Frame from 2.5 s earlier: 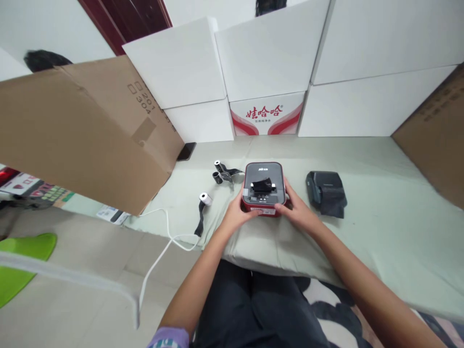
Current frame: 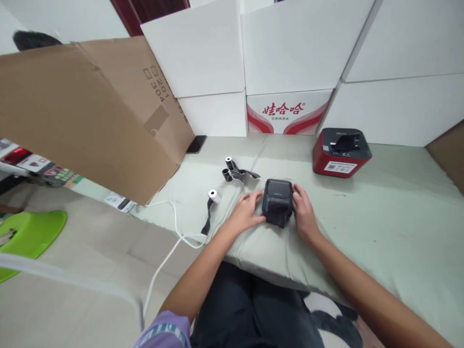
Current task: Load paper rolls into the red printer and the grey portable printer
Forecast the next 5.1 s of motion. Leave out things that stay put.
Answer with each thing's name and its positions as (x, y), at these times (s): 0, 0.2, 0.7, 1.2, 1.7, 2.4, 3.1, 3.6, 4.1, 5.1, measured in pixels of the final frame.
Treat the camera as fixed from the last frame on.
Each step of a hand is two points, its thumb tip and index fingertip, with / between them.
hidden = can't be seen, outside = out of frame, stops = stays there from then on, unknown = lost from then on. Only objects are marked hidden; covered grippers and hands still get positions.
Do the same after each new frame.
grey portable printer: (278, 200) (279, 200) (279, 201) (279, 199) (277, 199) (279, 189) (277, 194) (277, 194) (278, 202) (277, 197)
paper roll with dark tail: (214, 196) (214, 196) (214, 196) (214, 196) (214, 196) (214, 196) (214, 196) (212, 192) (249, 179) (279, 183)
paper roll with dark tail: hidden hidden hidden (279, 190) (277, 190) (227, 161) (224, 184) stops
left hand: (265, 218)/(266, 192) (266, 217)/(266, 194) (266, 216)/(264, 194) (266, 217)/(265, 194) (266, 217)/(266, 193) (269, 216)/(266, 192) (261, 209)/(264, 192) (262, 207)/(265, 190) (267, 214)/(266, 194) (270, 218)/(266, 192)
right hand: (294, 191)/(292, 182) (293, 190)/(292, 182) (295, 200)/(293, 190) (294, 184)/(286, 180) (278, 191)/(279, 185) (227, 167)/(224, 154) (223, 185)/(221, 185) (214, 194)/(204, 193) (248, 182)/(242, 165) (275, 184)/(278, 182)

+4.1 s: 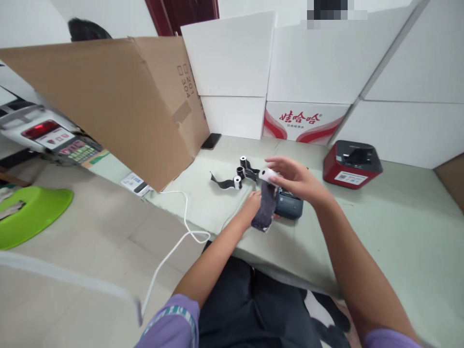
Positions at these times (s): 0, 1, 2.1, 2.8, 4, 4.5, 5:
grey portable printer: (289, 203) (289, 198) (288, 198) (288, 199) (284, 196) (359, 209) (364, 211)
paper roll with dark tail: (269, 177) (291, 186) (289, 186) hidden hidden hidden hidden
left hand: (275, 214)/(276, 195) (279, 218)/(277, 193) (279, 218)/(277, 193) (278, 218)/(277, 191) (275, 213)/(269, 178) (275, 213)/(270, 179) (279, 191)/(277, 179)
right hand: (270, 179)/(264, 163) (287, 187)/(290, 185) (292, 191)/(286, 183) (303, 181)/(305, 182) (271, 203)/(304, 187) (340, 214)/(396, 204) (412, 194)/(416, 187)

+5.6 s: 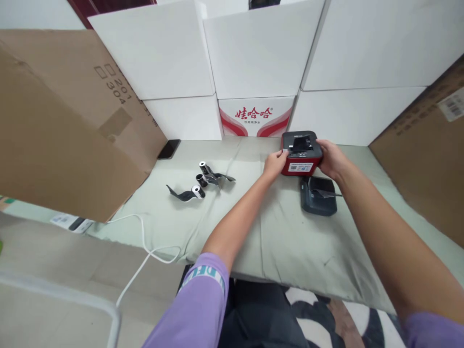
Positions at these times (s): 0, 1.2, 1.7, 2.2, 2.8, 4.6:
red printer: (301, 154) (257, 192) (258, 192) stops
paper roll with dark tail: hidden hidden (256, 191) (225, 196) (185, 202) hidden
left hand: (290, 149)/(291, 154) (239, 193)/(235, 192) (239, 192)/(239, 185) (254, 187)/(260, 187) (194, 203)/(190, 193) unknown

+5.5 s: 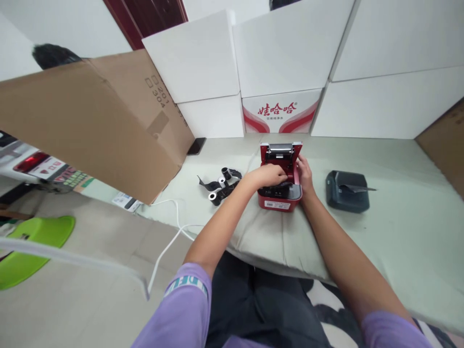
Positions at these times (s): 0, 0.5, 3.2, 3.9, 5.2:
red printer: (280, 187) (279, 183) (329, 149) stops
grey portable printer: (347, 191) (347, 191) (327, 190) (276, 191) (277, 191)
left hand: (286, 178)/(283, 186) (279, 209)/(283, 207) (305, 202)/(314, 177) (260, 203)/(266, 180) (258, 203)/(264, 185)
right hand: (298, 160)/(294, 156) (294, 168)/(290, 167) (337, 171)/(328, 165) (288, 177)/(285, 172) unknown

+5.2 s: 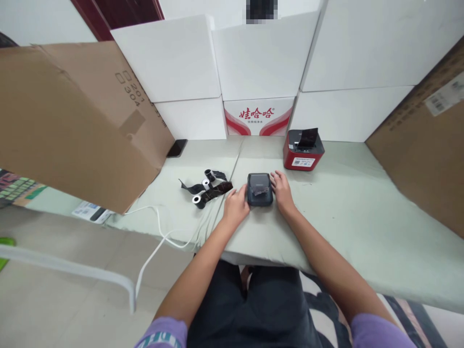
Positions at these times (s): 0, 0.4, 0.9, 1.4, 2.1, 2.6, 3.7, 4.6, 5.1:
paper roll with dark tail: hidden hidden hidden hidden (259, 182) (257, 182) (263, 176) (235, 146) (223, 160)

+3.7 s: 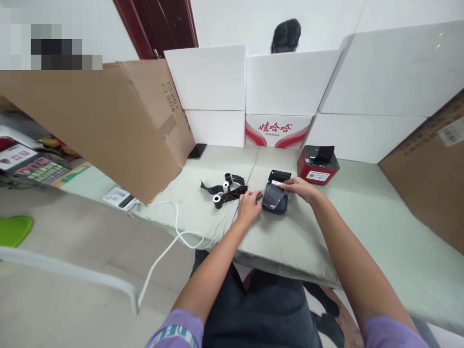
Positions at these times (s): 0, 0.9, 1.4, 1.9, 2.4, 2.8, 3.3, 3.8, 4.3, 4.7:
paper roll with dark tail: (279, 185) (256, 154) (241, 166) (240, 171) stops
paper roll with dark tail: (218, 200) (218, 200) (218, 200) (218, 200) (218, 200) (218, 200) (218, 200) (218, 200) (221, 201) (275, 185)
left hand: (257, 202)/(262, 192) (258, 200)/(261, 190) (258, 200)/(260, 197) (258, 201)/(259, 199) (258, 200)/(263, 191) (258, 201)/(264, 191) (258, 201)/(264, 192) (252, 200)/(259, 193) (228, 200)/(226, 192) (267, 188)/(274, 179)
right hand: (277, 187)/(278, 188) (252, 158)/(252, 146) (238, 168)/(240, 162) (239, 172)/(238, 166) (280, 159)/(278, 154) (285, 181)/(286, 174) stops

